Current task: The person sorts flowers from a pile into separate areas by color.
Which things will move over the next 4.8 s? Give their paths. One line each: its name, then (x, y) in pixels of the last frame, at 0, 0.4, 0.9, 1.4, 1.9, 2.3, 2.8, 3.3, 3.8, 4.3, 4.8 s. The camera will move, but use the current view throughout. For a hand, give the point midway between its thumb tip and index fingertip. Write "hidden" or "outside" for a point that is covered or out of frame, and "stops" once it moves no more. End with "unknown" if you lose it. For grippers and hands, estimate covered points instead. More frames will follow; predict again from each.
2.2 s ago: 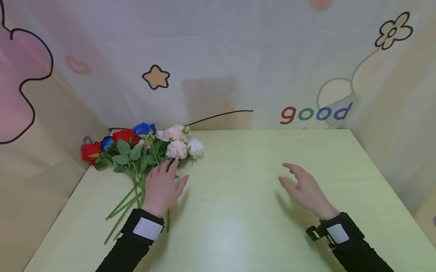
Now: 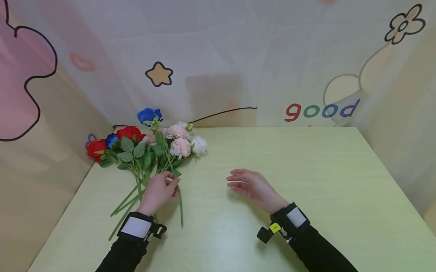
blue rose: (168, 155) (189, 156) (223, 158) (244, 163) (246, 163) (254, 162) (284, 165) (320, 166) (349, 164) stops
left hand: (185, 177) (202, 177) (230, 186) (248, 192) (251, 193) (250, 189) (237, 176) (235, 175) stops
right hand: (236, 171) (242, 170) (246, 168) (244, 167) (245, 167) (252, 168) (281, 170) (315, 170) (343, 169) (348, 172) (348, 167)

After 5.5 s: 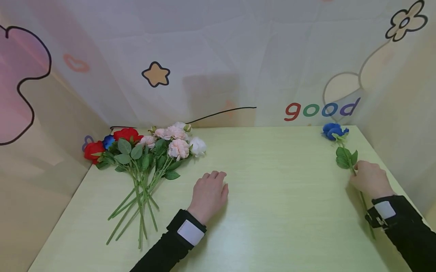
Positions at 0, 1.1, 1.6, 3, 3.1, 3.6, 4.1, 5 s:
red rose: (136, 165) (136, 165) (136, 165) (136, 165) (136, 165) (139, 166) (143, 168) (149, 161)
left hand: (228, 177) (218, 177) (201, 179) (157, 189) (157, 189) (159, 185) (162, 177) (169, 177)
right hand: (349, 171) (321, 163) (278, 164) (228, 173) (227, 174) (228, 174) (229, 176) (232, 176)

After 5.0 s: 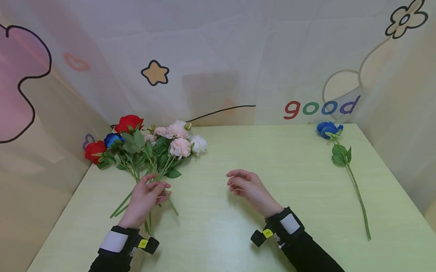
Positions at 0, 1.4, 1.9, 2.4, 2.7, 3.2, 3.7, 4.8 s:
red rose: (149, 159) (236, 145) (249, 152) (253, 157) (255, 158) (271, 157) (293, 160) (302, 166)
left hand: (169, 175) (242, 171) (253, 181) (257, 186) (256, 186) (241, 171) (237, 169) (236, 169)
right hand: (232, 174) (259, 160) (253, 162) (252, 165) (254, 166) (268, 163) (290, 165) (302, 173)

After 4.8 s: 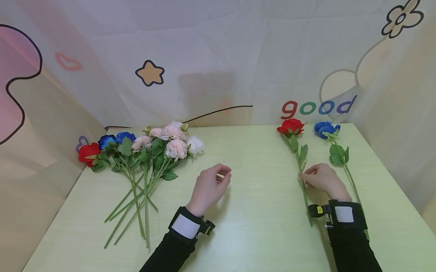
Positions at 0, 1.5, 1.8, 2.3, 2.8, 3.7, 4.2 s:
red rose: (300, 168) (294, 160) stops
left hand: (233, 170) (230, 170) (228, 168) (218, 166) (196, 166) (154, 185) (156, 188)
right hand: (299, 173) (296, 162) (289, 157) (274, 155) (257, 157) (198, 171) (193, 176)

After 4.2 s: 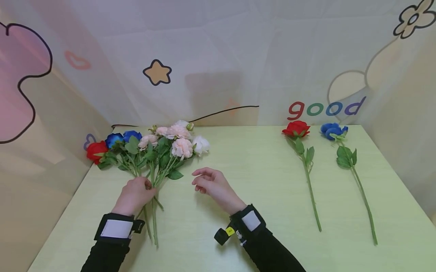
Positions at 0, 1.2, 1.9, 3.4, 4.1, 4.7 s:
pink flower sprig: (153, 166) (150, 159) (189, 149) (224, 147) (218, 155) (229, 158)
left hand: (161, 186) (167, 175) (202, 167) (234, 167) (226, 162) (235, 167)
right hand: (199, 175) (204, 172) (229, 170) (232, 202) (233, 213) (234, 198)

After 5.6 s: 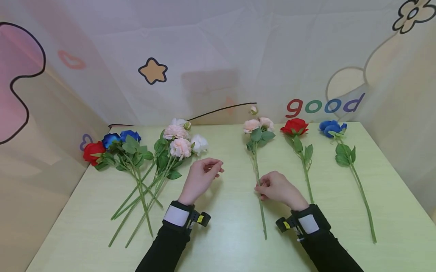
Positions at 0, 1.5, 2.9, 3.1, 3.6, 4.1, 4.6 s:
left hand: (226, 162) (223, 161) (172, 168) (158, 170) (146, 184) (151, 187) (151, 177)
right hand: (256, 186) (257, 173) (216, 164) (207, 166) (190, 175) stops

